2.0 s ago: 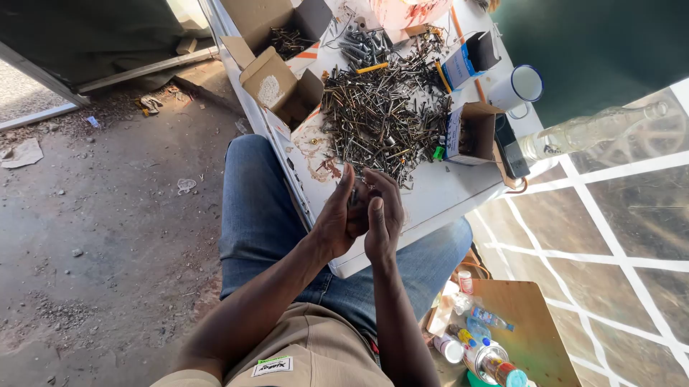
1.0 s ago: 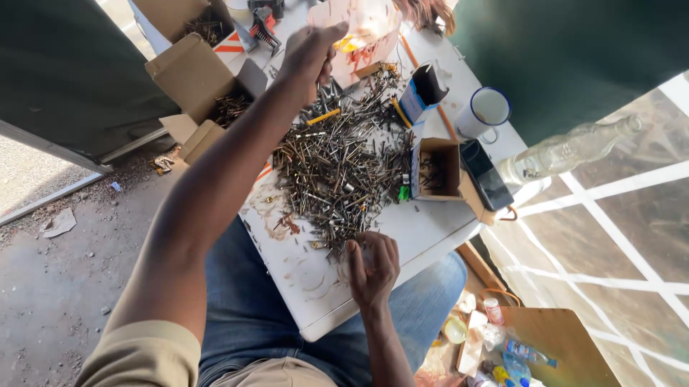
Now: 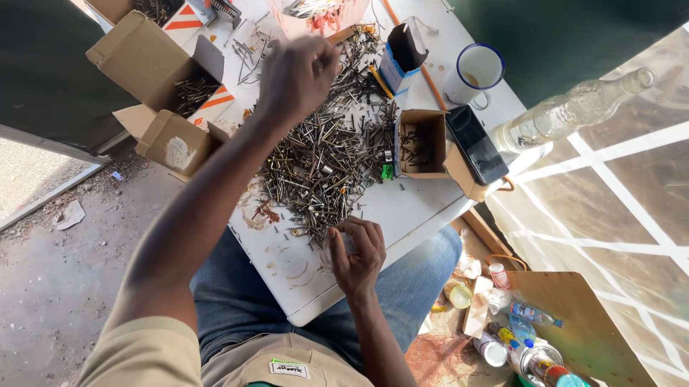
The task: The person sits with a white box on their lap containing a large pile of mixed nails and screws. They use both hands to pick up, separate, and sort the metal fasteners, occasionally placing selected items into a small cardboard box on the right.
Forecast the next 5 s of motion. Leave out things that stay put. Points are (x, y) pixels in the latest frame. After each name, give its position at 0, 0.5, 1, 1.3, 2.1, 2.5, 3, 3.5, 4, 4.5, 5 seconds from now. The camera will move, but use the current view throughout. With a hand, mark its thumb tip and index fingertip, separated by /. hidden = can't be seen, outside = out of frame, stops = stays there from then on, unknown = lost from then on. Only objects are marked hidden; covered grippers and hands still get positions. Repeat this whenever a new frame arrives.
bunch of rusty nails: hidden hidden hidden (262, 201) (258, 238) (253, 237) (251, 233) (264, 225) (249, 240) (246, 233) (249, 231)
left hand: (335, 64)/(330, 68) (330, 140)/(321, 136) (292, 156)/(292, 157) (269, 191)/(270, 189) (245, 219)/(272, 209) (236, 205)/(259, 216) (229, 203)/(261, 203) (247, 204)/(268, 202) (232, 207)/(257, 212) (218, 207)/(256, 207) (223, 206)/(260, 203)
right hand: (330, 227)/(335, 231) (321, 228)/(325, 236) (316, 227)/(322, 237) (315, 225)/(320, 235) (273, 218)/(275, 223) (278, 175)/(295, 183) (303, 174)/(306, 171) (241, 230)/(247, 217) (317, 184)/(320, 179) (318, 185)/(320, 184) (311, 186)/(311, 186)

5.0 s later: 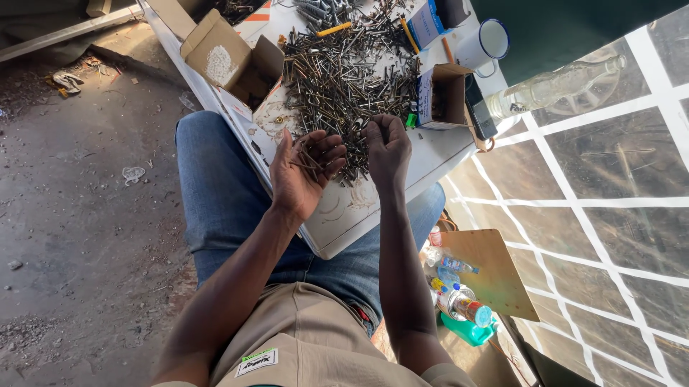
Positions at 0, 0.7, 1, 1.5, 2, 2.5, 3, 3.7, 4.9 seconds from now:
left hand: (284, 132)/(322, 133) (275, 132)/(320, 131) (275, 135)/(317, 140) (276, 136)/(317, 142) (279, 134)/(321, 132) (286, 134)/(323, 129) (307, 142)/(322, 138) (300, 141)/(318, 143) (285, 134)/(314, 141)
right hand: (374, 121)/(371, 121) (351, 134)/(355, 139) (340, 142)/(350, 141) (348, 143)/(353, 143) (346, 142)/(352, 139) (331, 150)/(335, 145) (337, 180)/(337, 152) (351, 118)/(351, 115) (306, 159)/(307, 144)

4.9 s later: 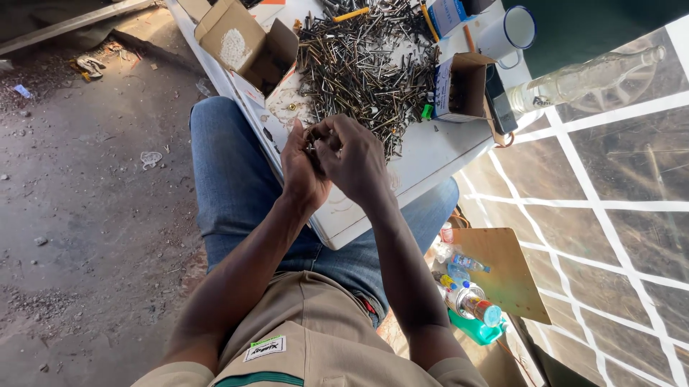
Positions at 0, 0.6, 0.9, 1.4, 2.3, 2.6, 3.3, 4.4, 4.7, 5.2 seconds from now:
bunch of rusty nails: (313, 154) (318, 157) (323, 158) (327, 161) (297, 172) hidden hidden (306, 150) (311, 133) (303, 131)
left hand: (296, 121)/(325, 129) (302, 119)/(320, 137) (307, 118)/(325, 137) (311, 127)/(334, 138) (272, 139)/(301, 163) (241, 143)/(250, 163) (261, 170)/(260, 173) (297, 124)/(314, 128) (301, 102)/(320, 115) (290, 101)/(317, 120)
right hand: (316, 147)/(317, 131) (338, 176)/(339, 171) (337, 190)/(337, 185) (370, 172)/(373, 173) (306, 189)/(311, 187) (341, 179)/(345, 189) (351, 171)/(353, 177) (344, 126)/(349, 125) (349, 79)/(352, 82) (352, 87)/(358, 75)

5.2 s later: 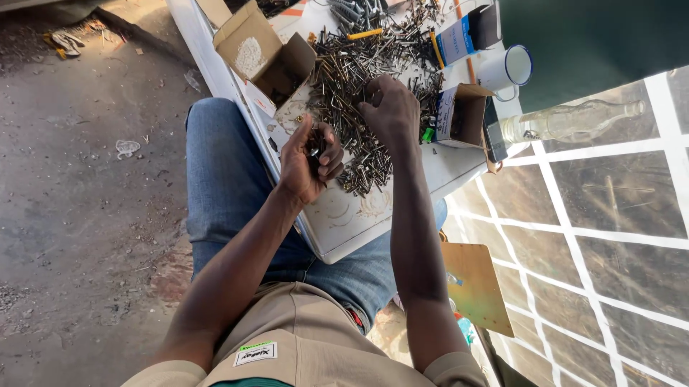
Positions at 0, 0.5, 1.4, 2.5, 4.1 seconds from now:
bunch of rusty nails: (315, 148) (317, 151) (326, 150) (284, 149) hidden
left hand: (306, 117)/(331, 139) (310, 116)/(332, 137) (313, 117)/(335, 129) (283, 113)/(296, 141) outside
right hand: (362, 107)/(369, 96) (383, 106)/(386, 85) (334, 139)/(330, 131) (341, 171)/(342, 168) (425, 162)/(429, 165)

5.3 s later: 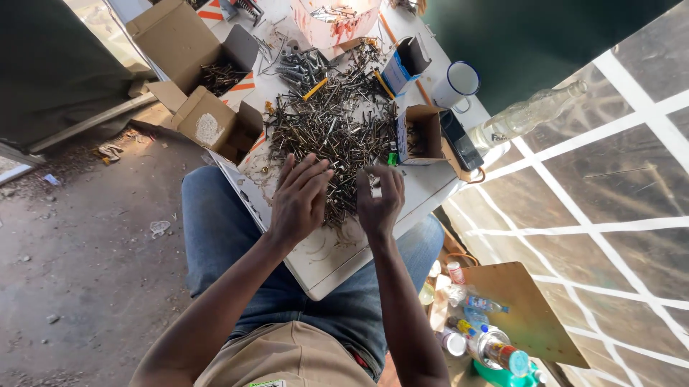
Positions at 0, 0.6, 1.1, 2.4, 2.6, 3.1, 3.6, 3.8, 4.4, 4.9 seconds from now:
left hand: (328, 183)/(335, 172) (304, 177)/(302, 162) (308, 178)/(305, 165) (292, 176)/(295, 174) (273, 175)/(280, 171) (261, 176)/(268, 172) (262, 175)/(268, 171) (261, 175)/(267, 171) (261, 174)/(266, 171) (247, 178)/(254, 174)
right hand: (362, 167)/(364, 168) (329, 108)/(327, 95) (320, 127)/(315, 118) (337, 140)/(335, 138) (305, 157)/(314, 157) (301, 166)/(305, 163) (301, 167)/(304, 165) (306, 152)/(311, 154) (295, 153)/(299, 152) (302, 154)/(304, 158)

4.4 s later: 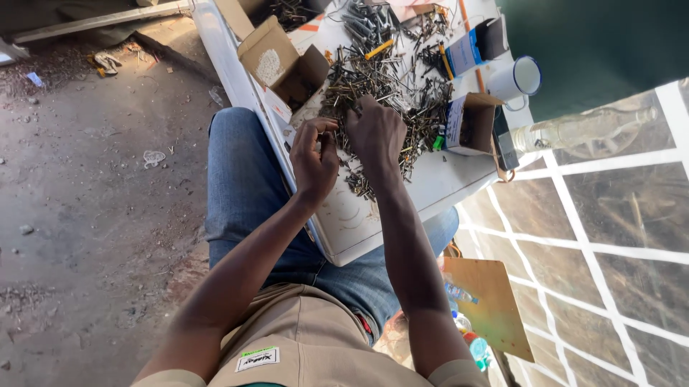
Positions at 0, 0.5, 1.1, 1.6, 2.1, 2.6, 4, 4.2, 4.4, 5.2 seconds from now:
bunch of long thin nails: hidden (323, 143) (317, 143) (310, 157) (316, 156) stops
left hand: (324, 127)/(335, 125) (312, 128)/(318, 125) (307, 135)/(330, 130) (293, 128)/(317, 151) (301, 131)/(328, 134) (302, 132)/(325, 138) (302, 135)/(323, 144) (302, 136)/(322, 147) (298, 134)/(323, 142) (297, 134)/(323, 148)
right hand: (354, 112)/(357, 111) (371, 115)/(370, 120) (313, 149)/(319, 126) (334, 100)/(335, 100) (337, 122)/(339, 117) (351, 128)/(353, 130) (332, 129)/(337, 133) (327, 133)/(334, 138) (337, 134)/(335, 137) (334, 114)/(334, 116)

